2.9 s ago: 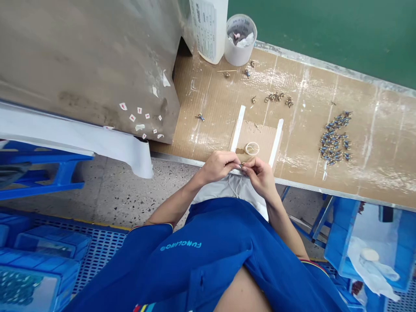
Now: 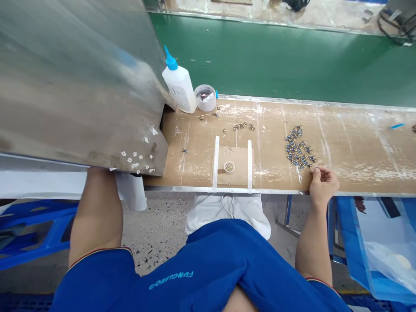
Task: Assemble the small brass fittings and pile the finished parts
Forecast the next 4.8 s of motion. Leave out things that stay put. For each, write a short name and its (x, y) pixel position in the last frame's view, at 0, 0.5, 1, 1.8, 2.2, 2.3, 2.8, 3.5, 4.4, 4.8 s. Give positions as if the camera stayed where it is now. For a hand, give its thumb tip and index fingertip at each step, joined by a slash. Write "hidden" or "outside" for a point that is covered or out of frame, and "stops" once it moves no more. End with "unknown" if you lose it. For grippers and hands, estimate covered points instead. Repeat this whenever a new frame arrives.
small blue valve stem: hidden hidden hidden (208, 170) (214, 172) (214, 172) (209, 175) (219, 172) stops
right hand: (316, 167)/(316, 170) (314, 167)/(316, 170) (314, 170)/(317, 171) (315, 175)/(317, 171) (316, 174)/(317, 171) (317, 174)/(319, 172) (320, 172)/(324, 173) (235, 167)/(235, 165) (235, 162)/(234, 166) (230, 166)/(230, 168)

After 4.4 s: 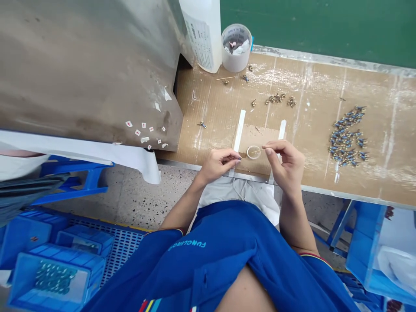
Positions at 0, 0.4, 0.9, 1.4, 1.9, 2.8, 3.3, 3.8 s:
small blue valve stem: (239, 159) (240, 159) (240, 159) (240, 160) (238, 159) (237, 159) (244, 164) (245, 167)
small brass fitting: (254, 103) (254, 103) (254, 103) (254, 103) (254, 103) (251, 104) (261, 159) (251, 167)
thin applicator stick: (258, 150) (249, 156) (246, 157) (246, 158) (254, 154) stops
left hand: (242, 162)/(239, 162) (240, 162)/(240, 163) (239, 162)/(239, 163) (239, 162)/(240, 164) (239, 161)/(239, 162) (237, 162)/(237, 161) (244, 166)/(242, 168) (246, 167)/(244, 170)
right hand: (264, 149)/(261, 153) (257, 153)/(254, 155) (251, 155)/(250, 159) (251, 156)/(249, 161) (261, 152)/(258, 155) (250, 103)/(251, 105) (260, 159)/(262, 159) (251, 166)/(251, 167)

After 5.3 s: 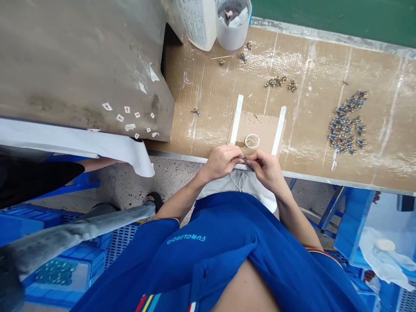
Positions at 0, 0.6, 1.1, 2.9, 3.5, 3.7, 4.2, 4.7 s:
small blue valve stem: hidden hidden hidden hidden (200, 157) (216, 145) (228, 143) (234, 146)
right hand: (247, 160)/(247, 164) (247, 157)/(248, 158) (247, 158)/(247, 162) (376, 148)/(369, 149) (368, 150)/(369, 153) (368, 154)/(371, 151) (370, 152)/(370, 151) (372, 154)/(361, 151)

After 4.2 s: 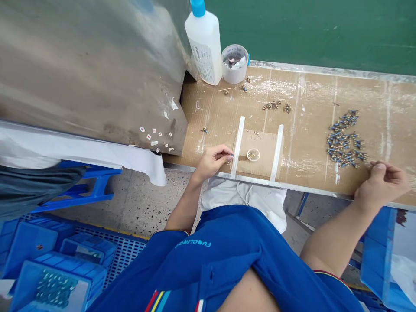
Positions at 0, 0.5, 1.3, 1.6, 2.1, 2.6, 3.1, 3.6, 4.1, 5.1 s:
thin applicator stick: (253, 155) (253, 155) (253, 154) (256, 152) (251, 163) (249, 164) (255, 154) stops
small blue valve stem: (231, 156) (237, 159) (240, 163) (242, 166) (243, 166) (243, 166) (241, 165) (237, 163) (238, 165) (250, 170)
small brass fitting: hidden hidden hidden hidden hidden hidden hidden (272, 105) (278, 115) (255, 169)
left hand: (234, 158)/(233, 158) (234, 158)/(242, 160) (242, 165)/(243, 164) (245, 166)/(243, 169) (247, 166)/(244, 170) (245, 167)/(244, 169) (244, 166)/(241, 167) (240, 165)/(238, 165) (240, 167)/(238, 167) (253, 171)/(247, 174)
right hand: (374, 166)/(373, 164) (367, 165)/(358, 163) (256, 151)/(251, 156) (260, 152)/(257, 155) (256, 159)/(254, 161) (254, 162)/(251, 164) (261, 155)/(259, 156) (273, 109)/(270, 106) (280, 116)/(275, 120) (256, 169)/(255, 167)

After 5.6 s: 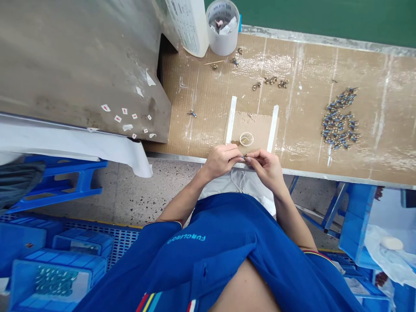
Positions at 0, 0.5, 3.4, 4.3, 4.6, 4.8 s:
small blue valve stem: hidden hidden hidden (229, 160) (234, 157) (237, 157)
left hand: (246, 158)/(239, 162) (243, 158)/(237, 164) (73, 67)/(90, 91) (233, 159)/(225, 153) (238, 156)/(231, 155) (240, 159)/(237, 159)
right hand: (244, 158)/(245, 159) (241, 159)/(246, 163) (368, 149)/(379, 147) (366, 148)/(368, 148) (366, 145)/(360, 146) (268, 142)/(268, 136)

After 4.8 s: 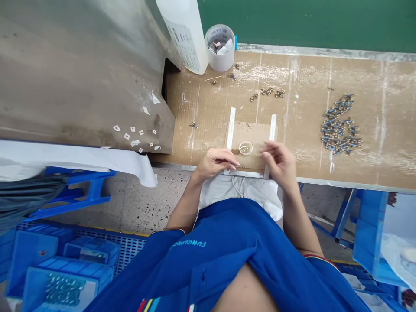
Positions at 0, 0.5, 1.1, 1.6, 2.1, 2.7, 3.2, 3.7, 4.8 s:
thin applicator stick: (246, 148) (246, 146) (250, 146) (248, 162) (246, 163) (246, 163) (247, 147) stops
small brass fitting: hidden hidden hidden hidden hidden hidden hidden (255, 96) (246, 166)
left hand: (240, 168)/(237, 168) (241, 168)/(236, 166) (244, 167)/(239, 168) (246, 167)/(239, 169) (246, 167)/(238, 170) (245, 168)/(238, 170) (241, 168)/(237, 168) (237, 168)/(231, 167) (248, 170)/(236, 171)
right hand: (267, 151)/(267, 144) (249, 144)/(246, 146) (255, 147)/(253, 150) (254, 159)/(252, 161) (251, 161)/(248, 164) (252, 159)/(250, 162) (251, 147)/(249, 146) (256, 97)/(256, 97) (246, 165)/(247, 163)

